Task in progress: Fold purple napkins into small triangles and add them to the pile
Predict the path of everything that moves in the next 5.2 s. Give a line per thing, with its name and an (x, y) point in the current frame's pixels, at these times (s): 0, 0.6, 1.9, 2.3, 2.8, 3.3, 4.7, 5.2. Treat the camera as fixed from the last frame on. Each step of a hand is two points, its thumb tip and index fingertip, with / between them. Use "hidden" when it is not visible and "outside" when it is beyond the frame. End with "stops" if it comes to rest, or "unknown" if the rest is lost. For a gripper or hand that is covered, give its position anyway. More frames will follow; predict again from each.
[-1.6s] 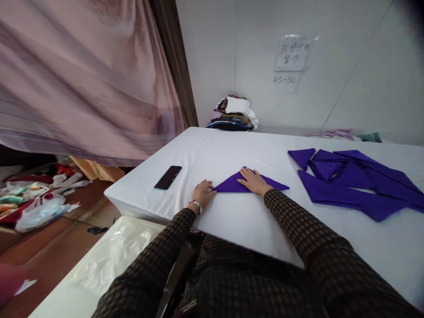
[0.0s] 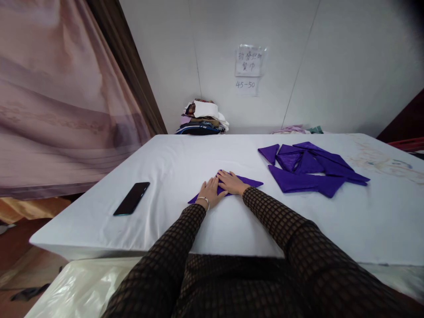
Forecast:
purple cloth napkin: (224, 187) (226, 184) (223, 184) (231, 195) (237, 197) (236, 196) (235, 197) (233, 196)
right hand: (219, 184)/(216, 176) (246, 176)/(245, 166) (226, 198)/(223, 187) (226, 219)/(219, 217) (239, 193)/(238, 192) (242, 184)/(244, 183) (242, 178)/(240, 180) (242, 179)/(242, 181)

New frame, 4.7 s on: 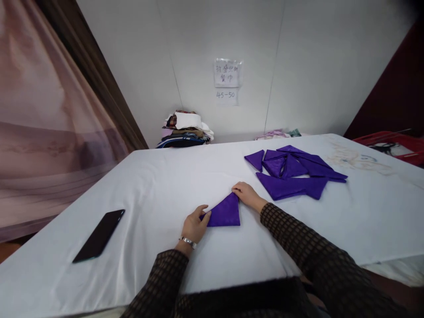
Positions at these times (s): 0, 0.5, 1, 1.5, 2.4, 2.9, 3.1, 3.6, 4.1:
left hand: (209, 212)/(209, 207) (204, 210)/(203, 207) (199, 209)/(196, 206) (197, 208)/(197, 209) (192, 210)/(195, 206) (232, 226)/(227, 211) (232, 226)/(226, 210) (192, 219)/(194, 211) (193, 220)/(195, 214)
right hand: (232, 190)/(231, 192) (232, 191)/(232, 194) (233, 196)/(234, 197) (234, 196)/(236, 198) (235, 197)/(238, 199) (238, 197)/(240, 200) (240, 195)/(239, 197) (231, 210)/(227, 206) (232, 209)/(227, 204)

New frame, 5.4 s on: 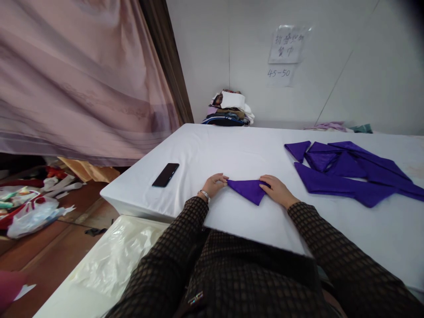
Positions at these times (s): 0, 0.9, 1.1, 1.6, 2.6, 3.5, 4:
purple cloth napkin: (250, 190) (251, 190) (251, 190) (251, 191) (252, 191) (252, 192) (240, 177)
left hand: (225, 184)/(226, 184) (223, 184)/(227, 180) (223, 184)/(228, 180) (223, 186)/(227, 185) (231, 184)/(234, 181) (241, 198)/(245, 185) (225, 178)/(233, 170)
right hand: (261, 185)/(257, 181) (261, 184)/(257, 181) (261, 185)/(257, 180) (261, 185)/(257, 181) (260, 185)/(257, 181) (266, 185)/(258, 181) (256, 179)/(251, 171)

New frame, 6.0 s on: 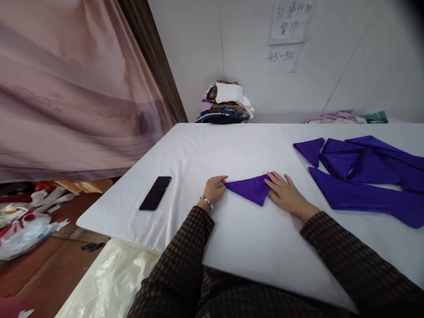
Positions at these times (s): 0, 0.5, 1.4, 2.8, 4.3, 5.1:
left hand: (222, 187)/(229, 178) (229, 189)/(233, 180) (231, 188)/(233, 181) (235, 192)/(236, 188) (231, 195)/(233, 188) (233, 192)/(234, 193)
right hand: (269, 193)/(262, 182) (270, 190)/(264, 179) (262, 197)/(259, 183) (269, 180)/(270, 167) (262, 185)/(261, 177) (259, 182)/(261, 179)

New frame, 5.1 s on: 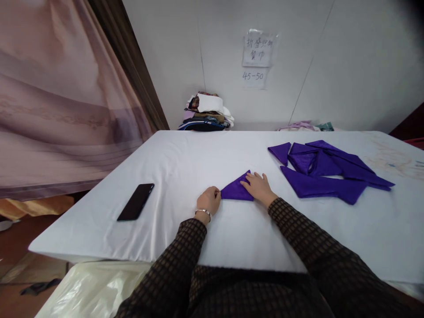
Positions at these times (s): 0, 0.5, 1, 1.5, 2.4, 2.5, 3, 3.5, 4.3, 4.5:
left hand: (218, 193)/(220, 194) (217, 192)/(218, 193) (216, 193)/(215, 193) (210, 195)/(212, 192) (236, 195)/(231, 183) stops
right hand: (241, 182)/(243, 179) (243, 183)/(244, 179) (243, 183)/(244, 179) (244, 184)/(244, 178) (231, 189)/(233, 177) (231, 189)/(231, 179) (239, 176)/(238, 169) (233, 186)/(231, 176) (246, 174)/(243, 171) (247, 175)/(244, 173)

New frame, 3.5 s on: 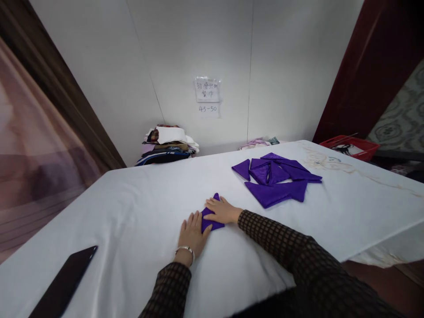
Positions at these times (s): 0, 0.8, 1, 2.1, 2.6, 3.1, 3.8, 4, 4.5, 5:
purple cloth napkin: (211, 219) (214, 217) (213, 217) (209, 221) (207, 221) (208, 222) (206, 223) (208, 220) (211, 229) (221, 240)
right hand: (203, 218)/(201, 206) (217, 200)/(214, 197) (218, 200)/(215, 199) (235, 218)/(230, 222) (222, 229)/(214, 216) (224, 238)/(219, 216) (225, 237)/(220, 218) (224, 237)/(220, 217) (226, 231)/(220, 214) (226, 235)/(213, 224)

